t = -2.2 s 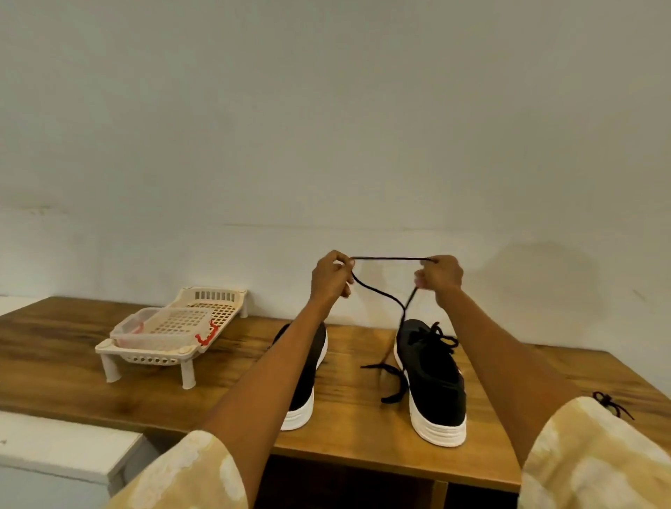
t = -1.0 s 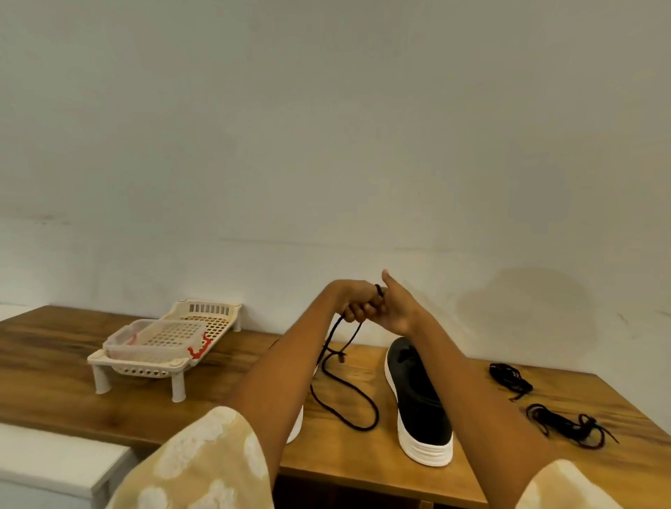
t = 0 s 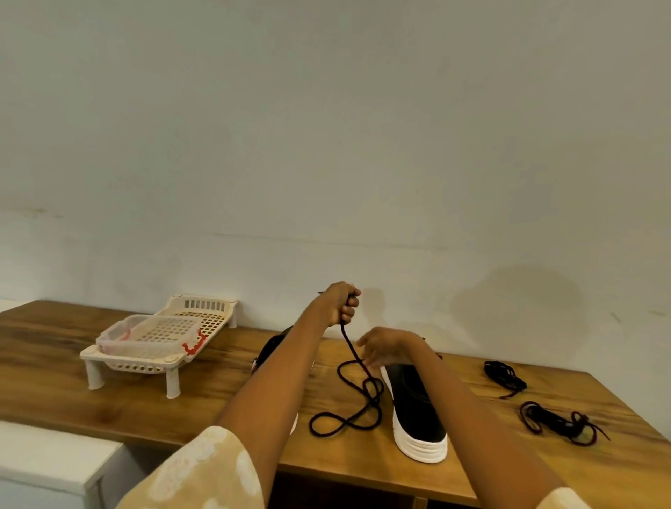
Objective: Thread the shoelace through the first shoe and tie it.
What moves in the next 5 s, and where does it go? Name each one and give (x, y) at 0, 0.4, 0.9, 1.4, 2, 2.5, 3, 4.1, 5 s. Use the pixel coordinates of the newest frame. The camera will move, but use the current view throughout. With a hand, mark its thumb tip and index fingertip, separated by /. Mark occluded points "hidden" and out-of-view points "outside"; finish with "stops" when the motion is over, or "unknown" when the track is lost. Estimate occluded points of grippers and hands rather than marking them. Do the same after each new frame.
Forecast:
black sneaker with white sole: (273, 362) (273, 362) (282, 385) (284, 399) stops
black shoelace: (354, 383) (354, 392) (348, 401) (338, 406) (341, 403) (341, 402) (338, 399) (322, 366) (335, 376)
left hand: (347, 292)/(355, 297) (375, 346)/(376, 356) (310, 328)/(295, 329) (304, 347)/(301, 349) (298, 347)/(300, 351) (298, 347)/(305, 348) (282, 339)/(292, 342) (291, 305)/(292, 312) (267, 341)/(266, 343)
right hand: (361, 352)/(354, 354) (373, 300)/(358, 308) (341, 329)/(332, 339) (311, 344)/(313, 352) (317, 350)/(316, 339) (312, 347)/(310, 339) (292, 342)/(296, 345) (316, 258)/(315, 260) (307, 310)/(308, 315)

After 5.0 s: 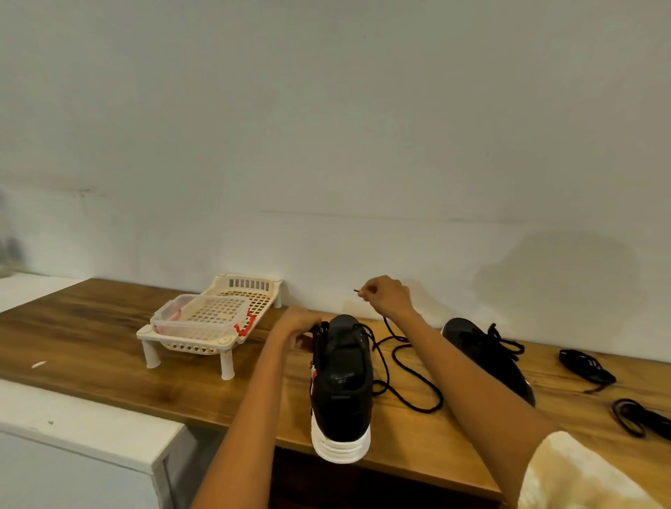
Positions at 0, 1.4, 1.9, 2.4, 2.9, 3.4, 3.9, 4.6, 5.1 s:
black shoelace: (394, 362) (385, 379) (370, 339) (344, 310) (322, 317) (347, 330) (361, 323) (382, 217) (380, 235)
left hand: (322, 324)/(321, 325) (319, 330)/(323, 336) (333, 313)/(337, 316) (304, 243)/(307, 247) (302, 235)/(301, 237) (340, 289)/(342, 290) (341, 267)/(340, 275) (393, 113)/(391, 120) (384, 203)/(391, 207)
right hand: (362, 291)/(362, 296) (333, 324)/(332, 320) (338, 207)/(333, 211) (367, 228)/(360, 232) (344, 245)/(336, 252) (341, 299)/(336, 305) (381, 291)/(389, 293) (413, 115)/(400, 112) (413, 153)/(388, 129)

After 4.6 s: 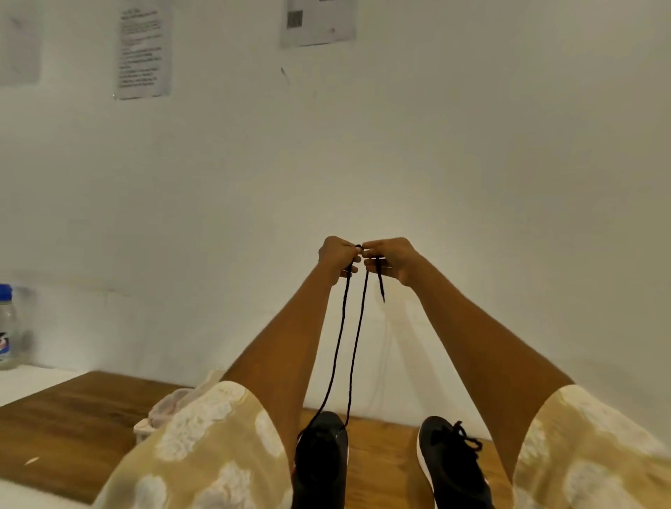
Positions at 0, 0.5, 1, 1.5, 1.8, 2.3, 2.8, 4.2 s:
black shoelace: (352, 325) (352, 340) (344, 333) (344, 307) (340, 306) (340, 300) (353, 271) (362, 471)
left hand: (358, 251)/(358, 254) (356, 313)/(362, 315) (354, 255)/(364, 259) (331, 231)/(341, 232) (340, 221)/(349, 222) (345, 199)/(351, 201) (356, 147)/(363, 148) (318, 423)/(322, 425)
right hand: (371, 255)/(362, 251) (372, 278)/(354, 262) (343, 310)/(346, 308) (358, 222)/(357, 222) (347, 225)/(349, 230) (357, 216)/(352, 212) (374, 152)/(372, 167) (364, 444)/(365, 451)

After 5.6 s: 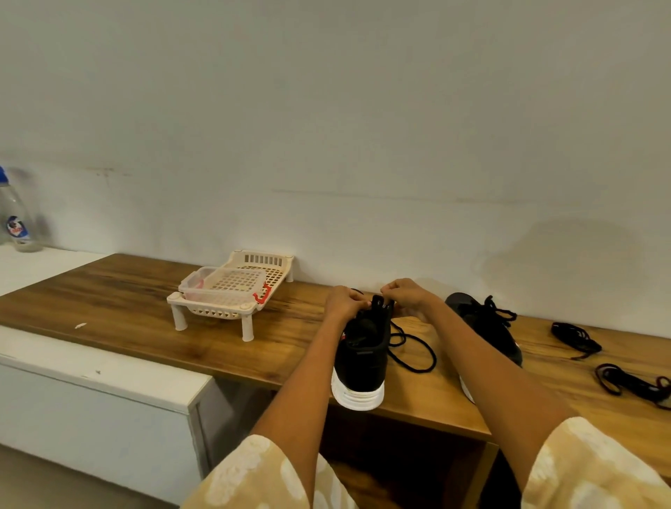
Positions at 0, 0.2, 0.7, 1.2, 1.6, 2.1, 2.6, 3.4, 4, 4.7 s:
black shoelace: (398, 341) (399, 341) (400, 340) (400, 340) (401, 339) (395, 330) (391, 306) (404, 322) (405, 336) (405, 330)
left hand: (369, 305)/(368, 305) (375, 302)/(375, 304) (373, 301)/(372, 300) (371, 299)/(372, 302) (375, 300)/(375, 304) (368, 284)/(372, 285) (396, 216)/(397, 221) (344, 301)/(347, 303) (372, 296)/(356, 301) (358, 311)/(349, 309)
right hand: (386, 297)/(388, 301) (386, 299)/(389, 301) (383, 294)/(377, 299) (385, 293)/(376, 295) (382, 302)/(376, 304) (399, 256)/(390, 260) (385, 277)/(382, 273) (403, 282)/(394, 284) (421, 290)/(419, 296) (408, 291)/(411, 298)

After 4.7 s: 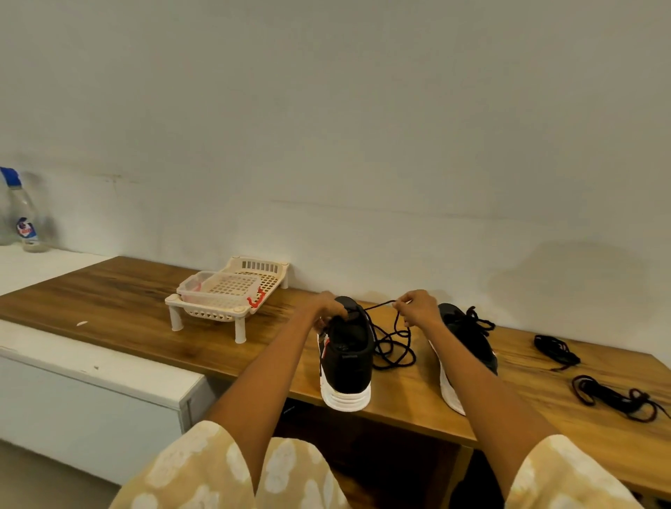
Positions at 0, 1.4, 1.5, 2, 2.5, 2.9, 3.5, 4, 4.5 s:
black shoelace: (391, 338) (376, 349) (380, 344) (347, 298) (331, 295) (339, 319) (358, 330) stops
left hand: (346, 318)/(338, 316) (320, 305)/(322, 312) (316, 292)/(319, 296) (337, 298)/(336, 301) (301, 240)/(302, 248) (343, 280)/(344, 282) (354, 313)/(357, 317) (364, 314)/(365, 313) (369, 314)/(370, 313)
right hand: (395, 301)/(397, 308) (333, 308)/(328, 301) (328, 299)/(325, 292) (353, 168)/(350, 171) (348, 245)/(345, 250) (335, 287)/(346, 300) (376, 319)/(373, 325) stops

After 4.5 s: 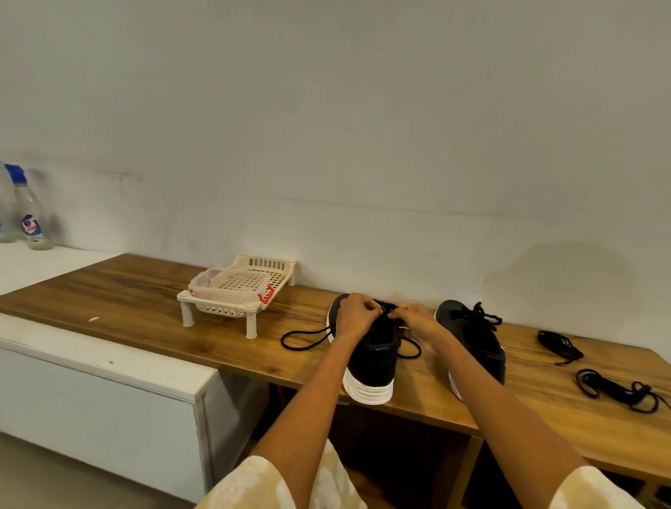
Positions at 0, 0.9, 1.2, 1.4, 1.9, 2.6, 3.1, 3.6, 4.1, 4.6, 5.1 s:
black sneaker with white sole: (369, 351) (366, 351) (365, 349) (365, 349) (363, 349) (352, 350) stops
black shoelace: (369, 327) (390, 290) (383, 296) (382, 298) (398, 330) (386, 338) (382, 340) (382, 343) (362, 308) (345, 288) (362, 319)
left hand: (379, 309)/(379, 308) (385, 298)/(381, 305) (384, 240)/(382, 242) (395, 232)/(392, 233) (351, 316)/(350, 316) (334, 313)/(336, 312) (335, 312)/(338, 311) (334, 305)/(337, 308) (320, 248)/(322, 248) (331, 265)/(332, 266) (286, 305)/(292, 299)
right hand: (389, 316)/(383, 315) (420, 205)/(413, 202) (397, 256)/(391, 254) (380, 271)/(375, 280) (393, 303)/(403, 313) (353, 303)/(345, 300) (347, 304)/(348, 296) (344, 305)/(346, 299) (331, 254)/(331, 261) (363, 186)/(357, 189) (384, 296)/(373, 286)

